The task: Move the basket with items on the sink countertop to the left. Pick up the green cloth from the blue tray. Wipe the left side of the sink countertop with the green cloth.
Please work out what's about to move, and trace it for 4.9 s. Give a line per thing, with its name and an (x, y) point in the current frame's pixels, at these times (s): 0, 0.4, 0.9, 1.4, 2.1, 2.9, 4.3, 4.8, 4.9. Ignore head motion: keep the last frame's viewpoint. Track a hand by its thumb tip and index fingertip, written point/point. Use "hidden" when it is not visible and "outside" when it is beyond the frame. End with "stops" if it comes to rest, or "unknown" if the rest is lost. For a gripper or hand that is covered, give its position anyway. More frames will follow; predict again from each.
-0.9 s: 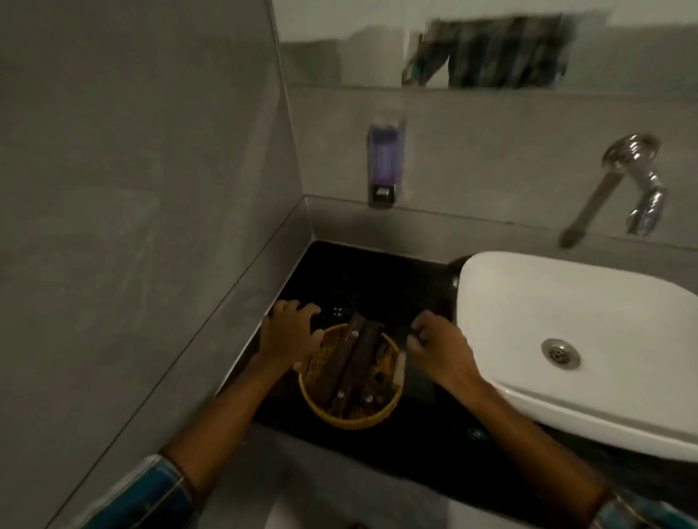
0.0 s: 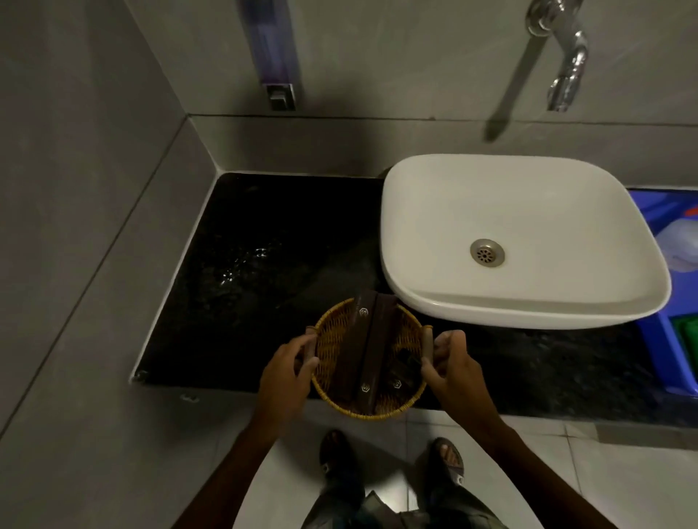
green cloth: (688, 340) (688, 340) (695, 349) outside (337, 305) (300, 248) (255, 315) (318, 245) (319, 235)
left hand: (315, 361)/(311, 336) (484, 320)/(483, 294) outside outside (301, 316)/(280, 287) (190, 334)/(179, 316) (200, 333)/(196, 318) (239, 291)/(232, 271) (240, 290)/(232, 270)
right hand: (422, 359)/(433, 350) (594, 343)/(612, 346) outside outside (354, 306)/(344, 275) (272, 263)/(290, 239) (243, 339)/(249, 308) (299, 253)/(318, 233) (301, 244)/(319, 225)

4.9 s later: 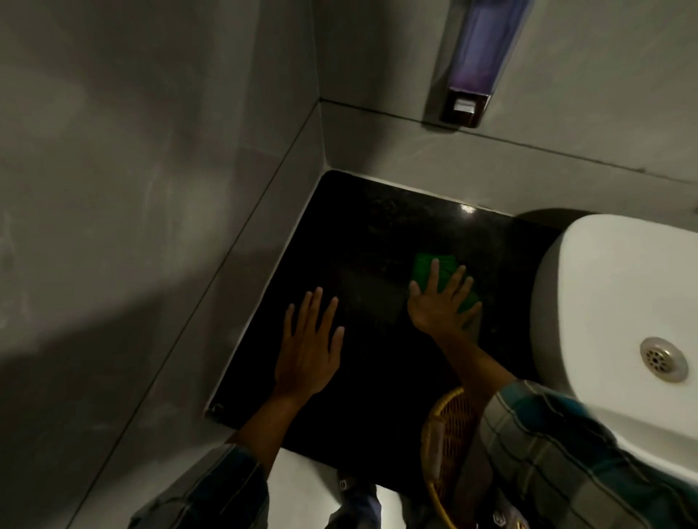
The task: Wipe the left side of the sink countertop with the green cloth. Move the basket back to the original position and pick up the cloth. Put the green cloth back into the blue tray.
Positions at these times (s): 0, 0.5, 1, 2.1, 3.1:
round wicker basket with dark brown items: (467, 467) (467, 467) (498, 467) (389, 363) (389, 363)
green cloth: (440, 279) (422, 273) (436, 286) (447, 278) outside
left hand: (339, 329)/(331, 299) (339, 327)/(332, 300) (453, 423)/(450, 409) (428, 255)/(413, 250) outside
right hand: (414, 284)/(437, 263) (440, 304)/(450, 273) (596, 490)/(605, 489) (560, 403)/(571, 382) outside

